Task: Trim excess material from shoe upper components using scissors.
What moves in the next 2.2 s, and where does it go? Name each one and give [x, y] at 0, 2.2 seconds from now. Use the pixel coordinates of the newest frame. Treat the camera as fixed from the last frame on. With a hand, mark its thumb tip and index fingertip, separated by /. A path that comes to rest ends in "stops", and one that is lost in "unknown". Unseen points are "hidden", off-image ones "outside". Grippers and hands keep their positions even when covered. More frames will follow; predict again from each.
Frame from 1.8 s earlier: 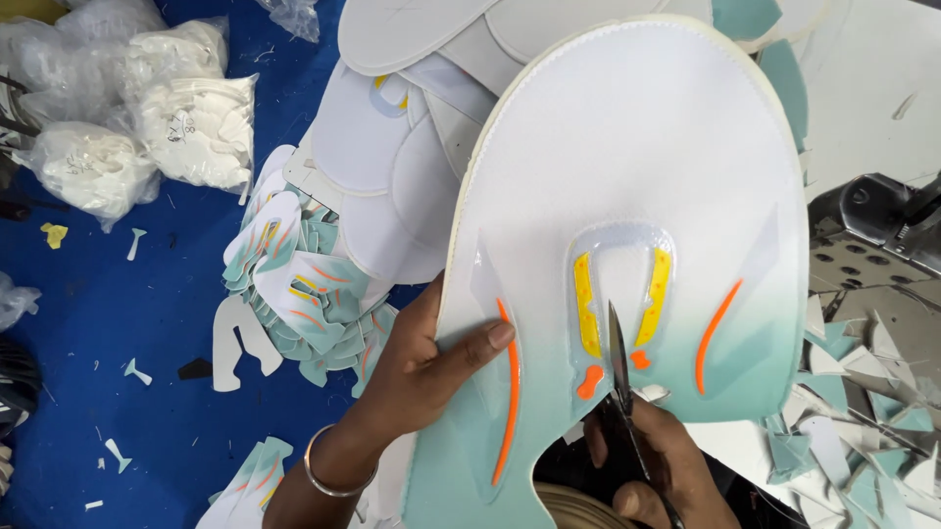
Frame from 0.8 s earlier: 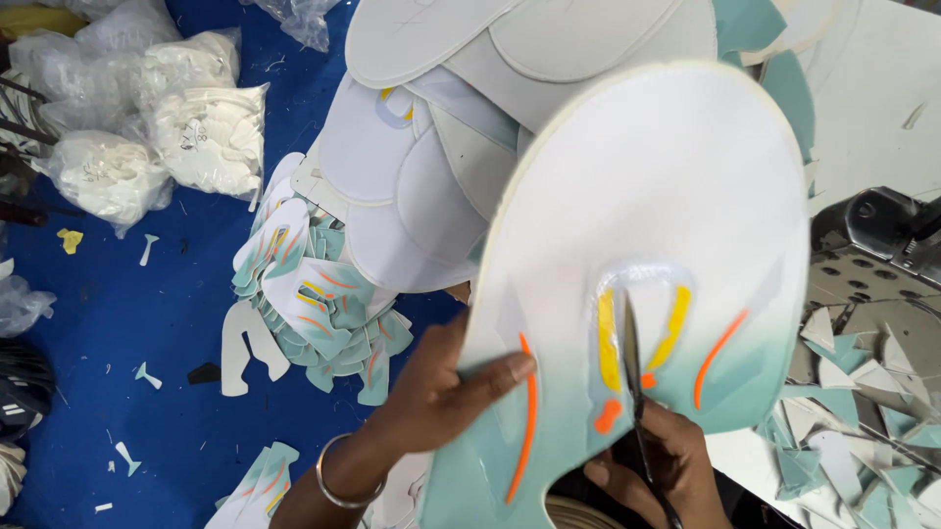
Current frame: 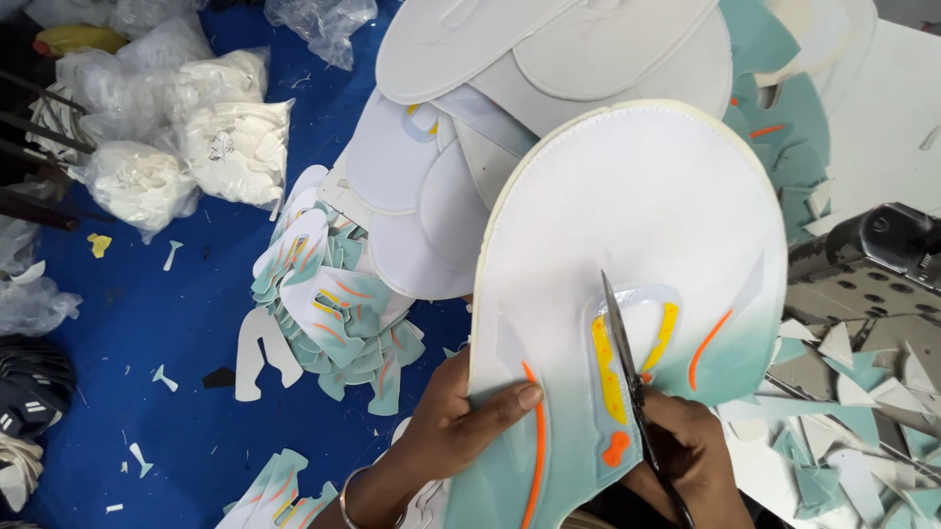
white and teal shoe upper: [625, 309] [617, 346]
left hand: [533, 395]/[537, 372] [517, 368]/[528, 285]

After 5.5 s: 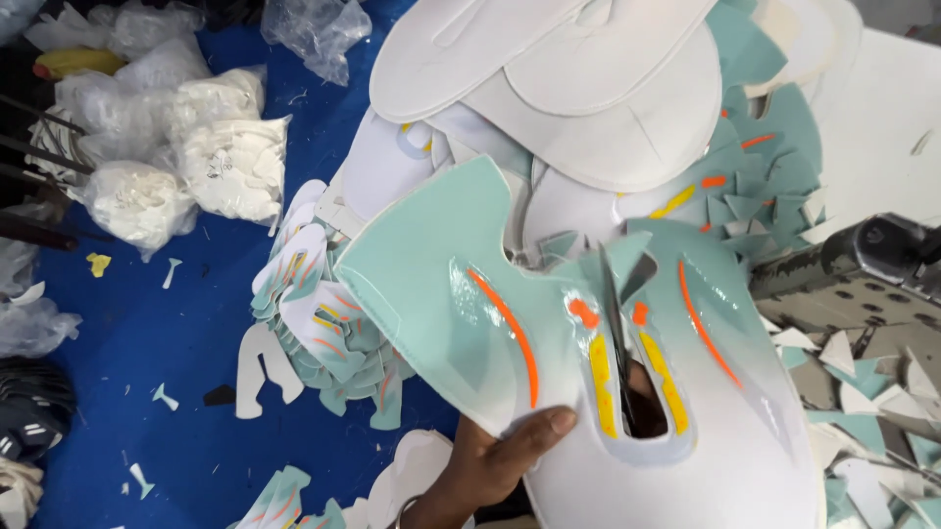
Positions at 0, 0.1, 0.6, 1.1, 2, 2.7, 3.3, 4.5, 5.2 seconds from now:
black-handled scissors: hidden hidden hidden [756, 480] [665, 422] [689, 382] [694, 353] [739, 328] [644, 390]
white and teal shoe upper: [625, 389] [623, 389] [552, 340] [531, 325] [562, 354] [558, 350] [172, 249] [304, 252] [304, 252]
white and teal shoe upper: [459, 44] [459, 44] [459, 44] [459, 44] [459, 44] [459, 44] [459, 44] [537, 357] [571, 300]
left hand: [562, 424]/[556, 396] [560, 420]/[555, 404] [483, 340]/[475, 298] [490, 332]/[493, 300] [532, 396]/[546, 344] [517, 387]/[528, 334] [335, 264]/[300, 239] [471, 388]/[485, 344] [580, 407]/[581, 386]

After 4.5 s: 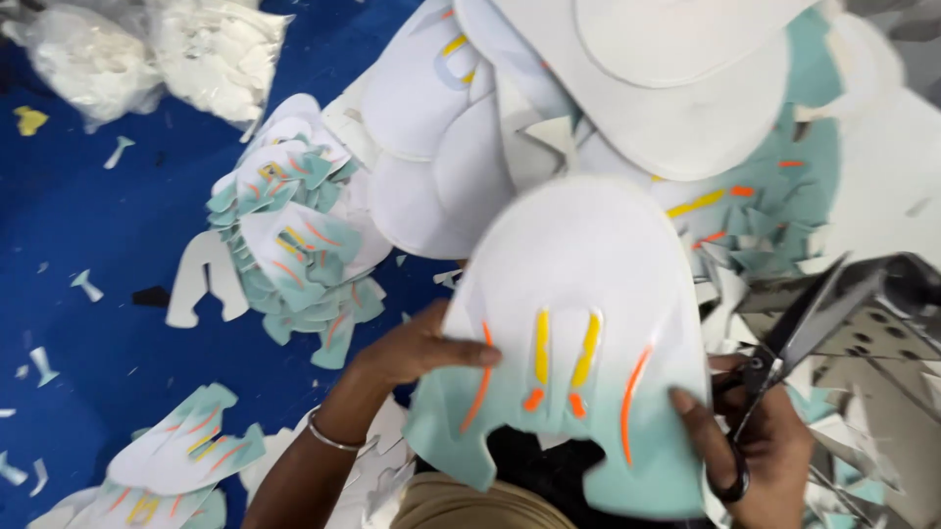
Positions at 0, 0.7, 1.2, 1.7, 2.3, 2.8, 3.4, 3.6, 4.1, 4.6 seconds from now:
black-handled scissors: [765, 367] [619, 402] hidden hidden [620, 405] [619, 401] [620, 401] [620, 402] [623, 425] [666, 459]
white and teal shoe upper: [570, 345] [708, 294] [706, 297] [707, 313] [676, 303] [675, 311] [645, 310] [647, 309] [687, 295] [764, 333]
left hand: [493, 359]/[512, 320] [598, 404]/[601, 384] [585, 411]/[588, 390] [581, 404]/[583, 385] [559, 403]/[566, 383] [566, 420]/[573, 400] [563, 418]/[561, 409] [556, 412]/[556, 408] [558, 324]/[565, 301] [607, 354]/[613, 288]
right hand: [680, 407]/[705, 377] outside unknown

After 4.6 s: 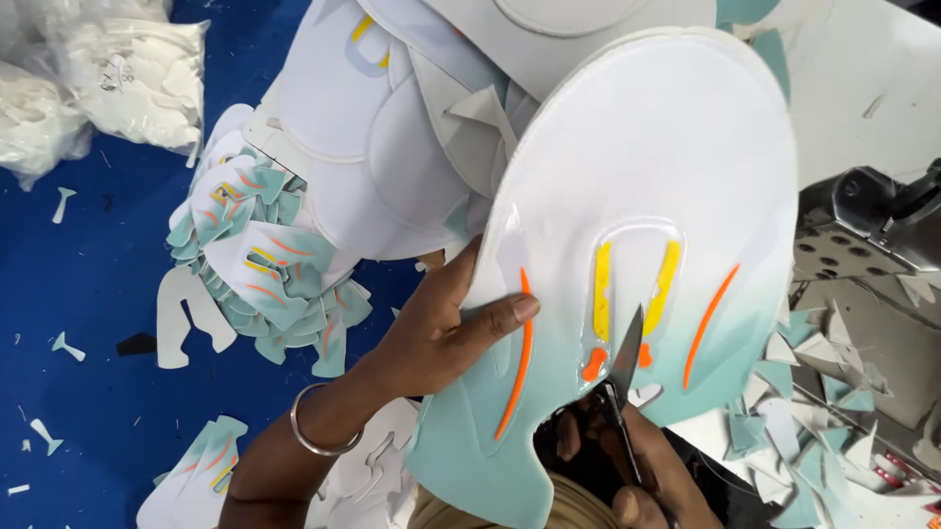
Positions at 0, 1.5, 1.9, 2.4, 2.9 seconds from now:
black-handled scissors: [617, 394] [605, 379] [615, 384] [620, 374] [607, 361]
white and teal shoe upper: [632, 264] [617, 266] [621, 286] [628, 290] [597, 287]
left hand: [529, 308]/[529, 235] [528, 319]/[530, 261] [525, 354]/[521, 335] [529, 367]/[529, 359] [520, 315]/[524, 264]
right hand: [632, 481]/[584, 392] [572, 446]/[575, 423] [582, 455]/[571, 394] [583, 432]/[573, 372] [600, 421]/[592, 393]

